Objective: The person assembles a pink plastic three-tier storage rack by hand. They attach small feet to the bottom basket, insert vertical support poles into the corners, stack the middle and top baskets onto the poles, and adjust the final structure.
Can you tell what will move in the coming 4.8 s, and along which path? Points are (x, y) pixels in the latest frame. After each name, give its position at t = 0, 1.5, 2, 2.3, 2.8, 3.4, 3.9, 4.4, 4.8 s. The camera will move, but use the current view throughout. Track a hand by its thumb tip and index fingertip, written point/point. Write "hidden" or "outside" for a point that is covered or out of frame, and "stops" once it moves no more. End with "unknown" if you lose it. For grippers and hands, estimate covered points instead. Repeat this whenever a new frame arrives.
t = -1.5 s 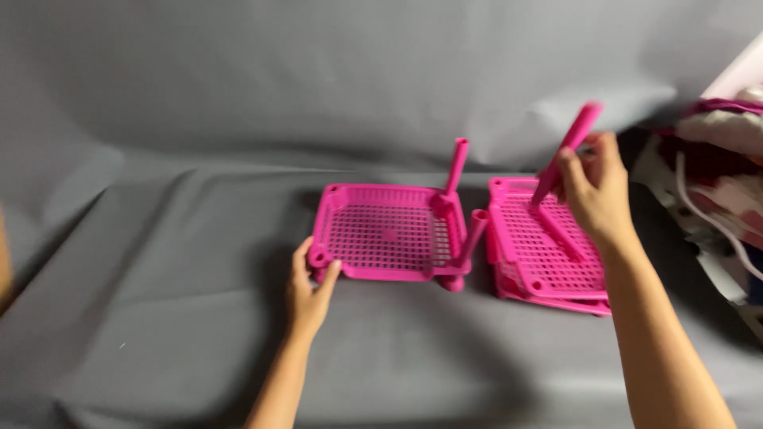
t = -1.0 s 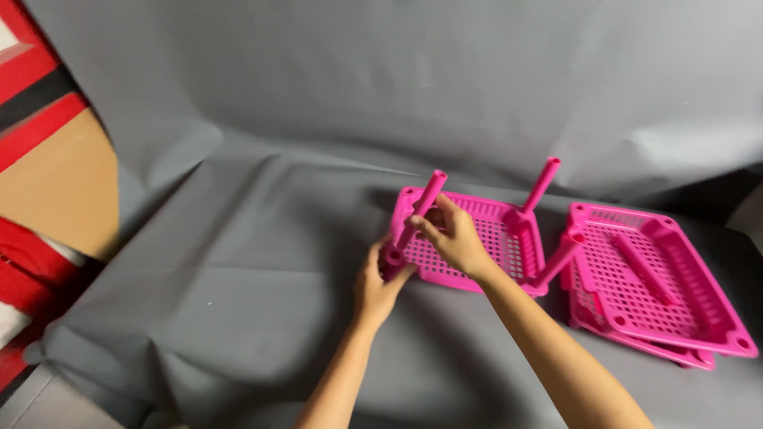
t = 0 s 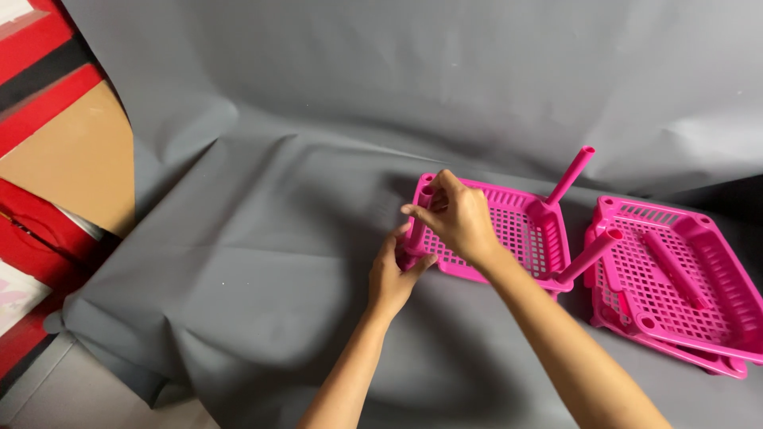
pink basket with ball feet: (489, 235) (498, 236) (491, 238) (510, 236) (496, 240) (491, 235) stops
pink support pole: (675, 269) (675, 269) (675, 269) (675, 269) (671, 214) (457, 140) (440, 154) stops
left hand: (436, 256)/(409, 224) (438, 257)/(418, 231) (434, 263)/(394, 226) (470, 284)/(479, 266) (485, 295)/(499, 279) (481, 292)/(499, 278) (475, 289)/(495, 277) (479, 290)/(496, 277) (481, 290)/(498, 278)
right hand: (405, 209)/(429, 189) (426, 209)/(435, 189) (566, 217)/(561, 213) (707, 247)/(716, 246) (662, 228)/(668, 228) (451, 155)/(460, 146) (437, 166)/(445, 157) (430, 142)/(447, 135) (438, 134)/(450, 125)

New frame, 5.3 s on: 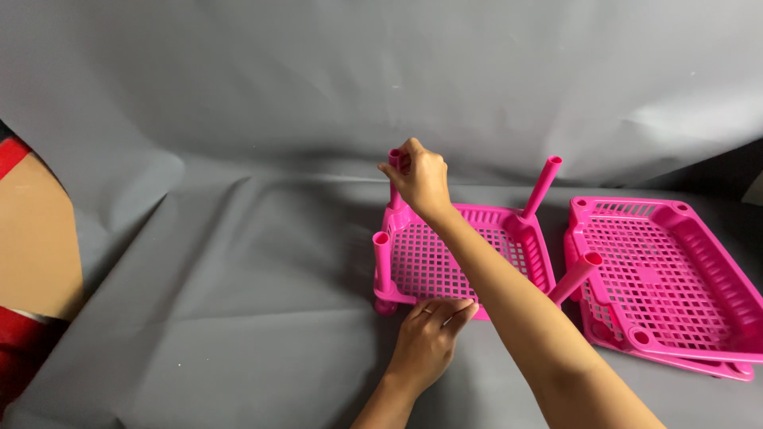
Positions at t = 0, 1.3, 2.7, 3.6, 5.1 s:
pink basket with corner holes: (662, 276) (662, 276) (708, 259) (499, 167) (461, 185)
pink support pole: (396, 182) (396, 184) (432, 189) hidden hidden
left hand: (454, 322)/(472, 306) (453, 324)/(473, 310) (621, 351)/(627, 307) (367, 204)/(365, 188) (366, 208)/(384, 230)
right hand: (383, 166)/(400, 157) (393, 176)/(401, 166) (670, 338)/(686, 309) (613, 258)/(600, 233) (573, 232)/(554, 214)

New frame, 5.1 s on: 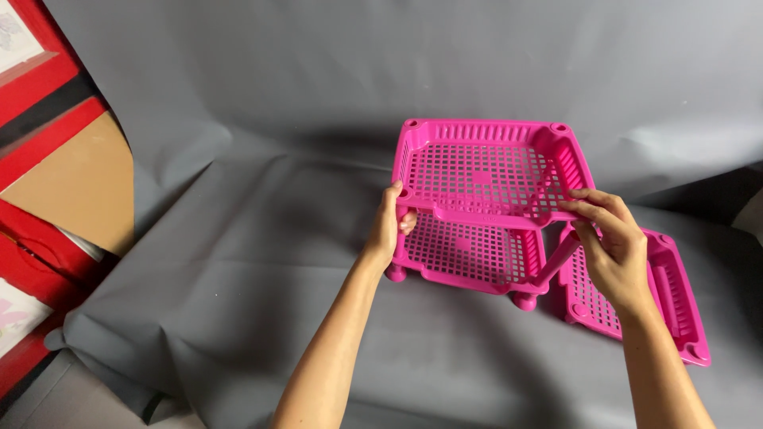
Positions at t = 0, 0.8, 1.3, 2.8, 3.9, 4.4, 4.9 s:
pink basket with ball feet: (465, 248) (465, 248) (465, 248) (450, 236) (453, 248) (455, 247) (466, 232)
pink basket with corner holes: (484, 174) (495, 182) (494, 183) (472, 163) (467, 167) (468, 165) (478, 169)
pink support pole: (401, 232) (401, 233) (404, 233) (397, 173) hidden hidden (503, 146)
pink support pole: hidden hidden hidden (476, 134) hidden hidden (569, 202)
left hand: (397, 184)/(410, 206) (396, 183)/(406, 211) (395, 184)/(405, 216) (465, 210)/(415, 183) (437, 210)/(413, 180) (435, 206)/(405, 175) (451, 204)/(397, 178)
right hand: (579, 222)/(564, 204) (580, 261)/(574, 216) (626, 226)/(612, 210) (519, 238)/(495, 234) (553, 183)/(535, 201) (552, 188)/(536, 201) (465, 240)/(446, 238)

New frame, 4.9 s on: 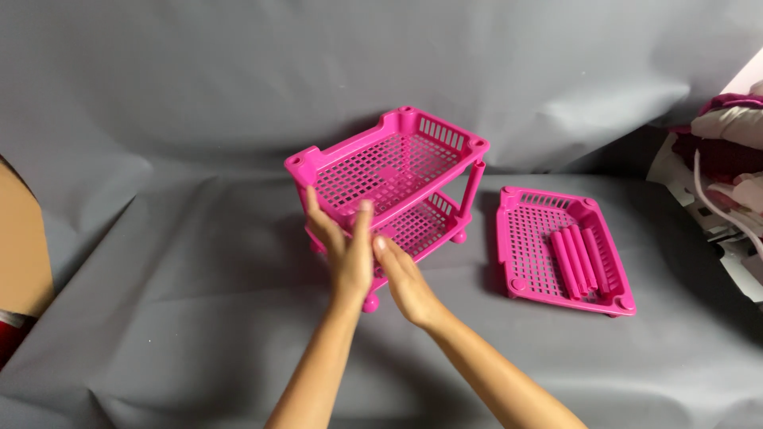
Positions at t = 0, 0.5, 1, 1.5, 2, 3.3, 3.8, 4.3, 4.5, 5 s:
pink basket with ball feet: (399, 230) (397, 238) (399, 237) (399, 235) (339, 250) (393, 239) (398, 234) (413, 250) (414, 249) (393, 252)
pink basket with corner holes: (386, 169) (386, 173) (387, 171) (389, 169) (338, 171) (391, 173) (399, 170) (415, 184) stops
pink support pole: (407, 143) hidden hidden hidden (390, 239) (323, 236) (331, 231) (347, 244) (348, 245) (350, 250)
pink support pole: (472, 188) (473, 193) (470, 195) (470, 193) (288, 255) hidden hidden hidden hidden hidden
left hand: (365, 208)/(310, 190) (342, 213)/(320, 185) (344, 213)/(321, 182) (345, 211)/(320, 179) (400, 218)/(318, 229) (295, 190)/(321, 179) (313, 205)/(319, 181) (334, 204)/(357, 221) (329, 202)/(347, 210) (470, 236)/(468, 201)
right hand: (385, 241)/(370, 242) (497, 162)/(465, 172) (500, 140)/(465, 178) (488, 146)/(470, 170) (427, 240)/(412, 224) (491, 210)/(487, 168) (487, 216)/(504, 172) (526, 191)/(501, 198) (533, 195)/(503, 196) (554, 275)/(572, 272)

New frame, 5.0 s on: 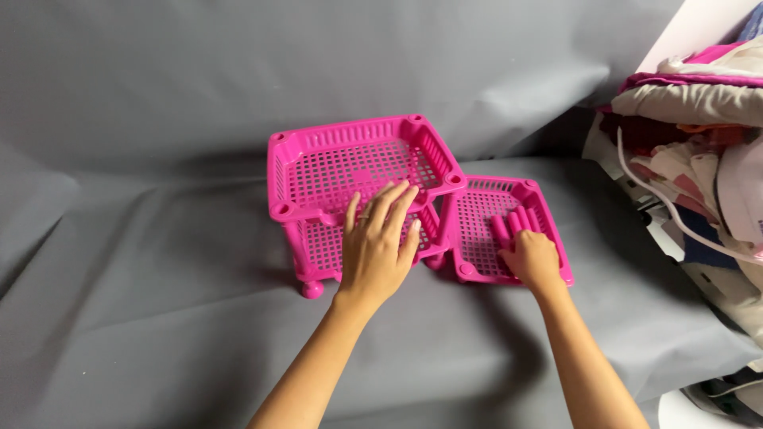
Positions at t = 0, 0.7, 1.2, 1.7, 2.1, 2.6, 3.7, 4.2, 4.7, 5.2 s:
pink support pole: (503, 238) (481, 128) (467, 137) (466, 138) (467, 138) (468, 139) stops
pink support pole: (516, 226) (516, 226) (516, 226) (516, 226) (516, 226) (516, 226) (519, 238) (508, 231) (448, 64) (432, 71)
right hand: (502, 253)/(517, 249) (471, 152)/(476, 129) (474, 135)/(467, 95) (472, 132)/(464, 106) (474, 126)/(469, 102) (457, 118)/(470, 104) (510, 244)/(523, 231) (506, 226)/(516, 224) (448, 67)/(453, 50) (434, 76)/(439, 60)

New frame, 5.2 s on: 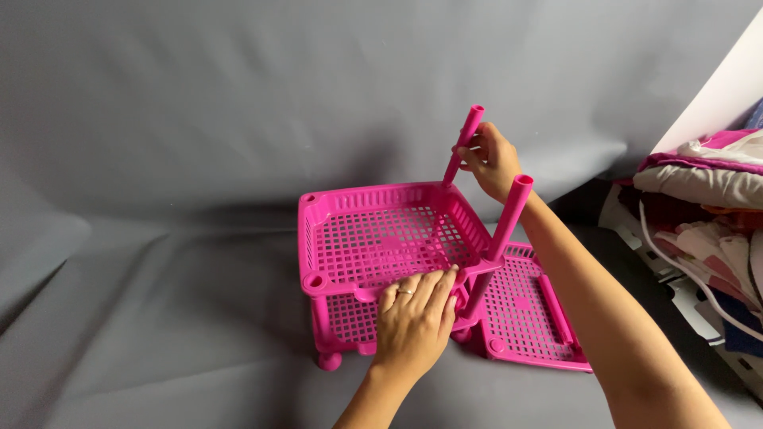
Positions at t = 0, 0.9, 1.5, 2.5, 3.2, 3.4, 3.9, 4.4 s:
pink basket with corner holes: (391, 240) (394, 240) (395, 240) (395, 241) (400, 243) (408, 244) (395, 243) (395, 239)
pink support pole: (556, 309) (556, 309) hidden hidden (552, 310) (539, 302) (559, 164) (305, 239)
left hand: (453, 299)/(451, 267) (454, 301)/(454, 269) (456, 302)/(455, 270) (455, 298)/(454, 269) (455, 300)/(455, 266) (431, 298)/(433, 264) (341, 278)/(319, 260) (345, 281)/(314, 259)
right hand: (461, 150)/(465, 135) (449, 135)/(462, 121) (454, 139)/(461, 131) (449, 148)/(464, 143) (547, 317)/(559, 320) (539, 312)/(547, 313) (564, 177)/(530, 160) (316, 258)/(317, 230)

